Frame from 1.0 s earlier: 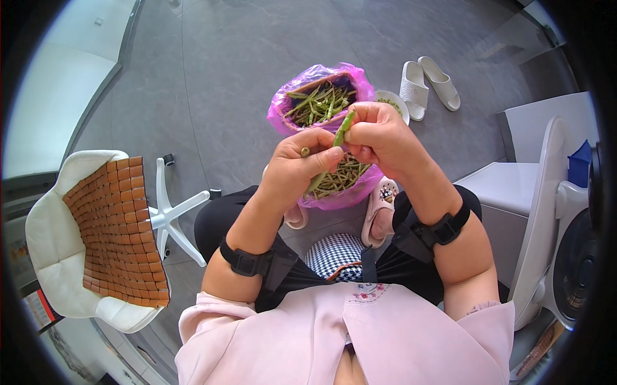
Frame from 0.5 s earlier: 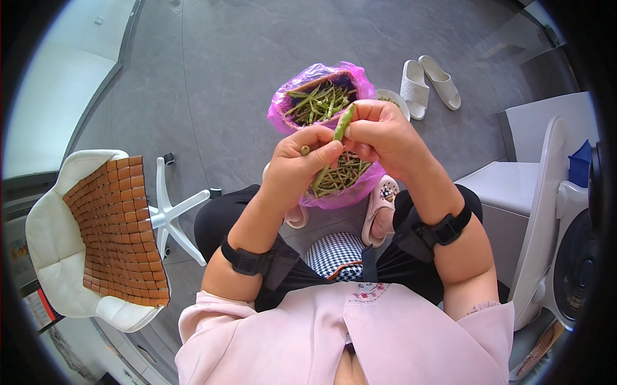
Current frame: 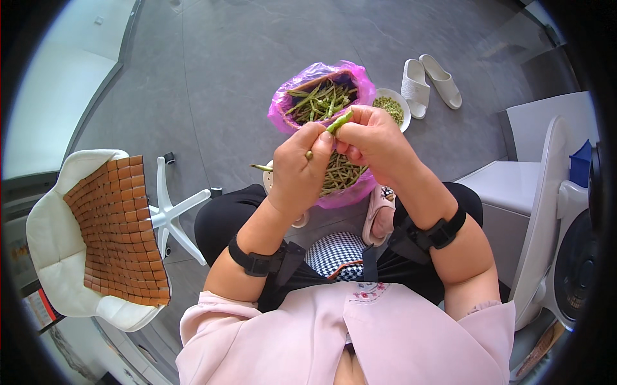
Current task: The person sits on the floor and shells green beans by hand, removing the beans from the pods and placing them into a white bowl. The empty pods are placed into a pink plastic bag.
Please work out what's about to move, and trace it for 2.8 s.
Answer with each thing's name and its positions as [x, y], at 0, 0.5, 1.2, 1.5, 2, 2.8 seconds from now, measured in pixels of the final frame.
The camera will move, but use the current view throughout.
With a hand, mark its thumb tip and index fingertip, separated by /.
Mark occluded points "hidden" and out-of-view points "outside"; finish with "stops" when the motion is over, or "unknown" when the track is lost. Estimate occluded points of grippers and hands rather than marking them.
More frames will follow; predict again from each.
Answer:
long green bean pod: [330, 130] [329, 147] [317, 155] [318, 135] [317, 145] [330, 126]
short green bean piece: [308, 155] [298, 148] [289, 145] [295, 144] [289, 147] [288, 142]
left hand: [327, 135]/[333, 138] [325, 134]/[336, 142] [317, 138]/[324, 148] [313, 134]/[314, 139] [315, 135]/[320, 145] [326, 138]/[324, 141]
right hand: [339, 129]/[338, 130] [344, 127]/[342, 126] [333, 143]/[331, 135] [333, 125]/[333, 117] [344, 117]/[342, 117] [338, 120]/[335, 120]

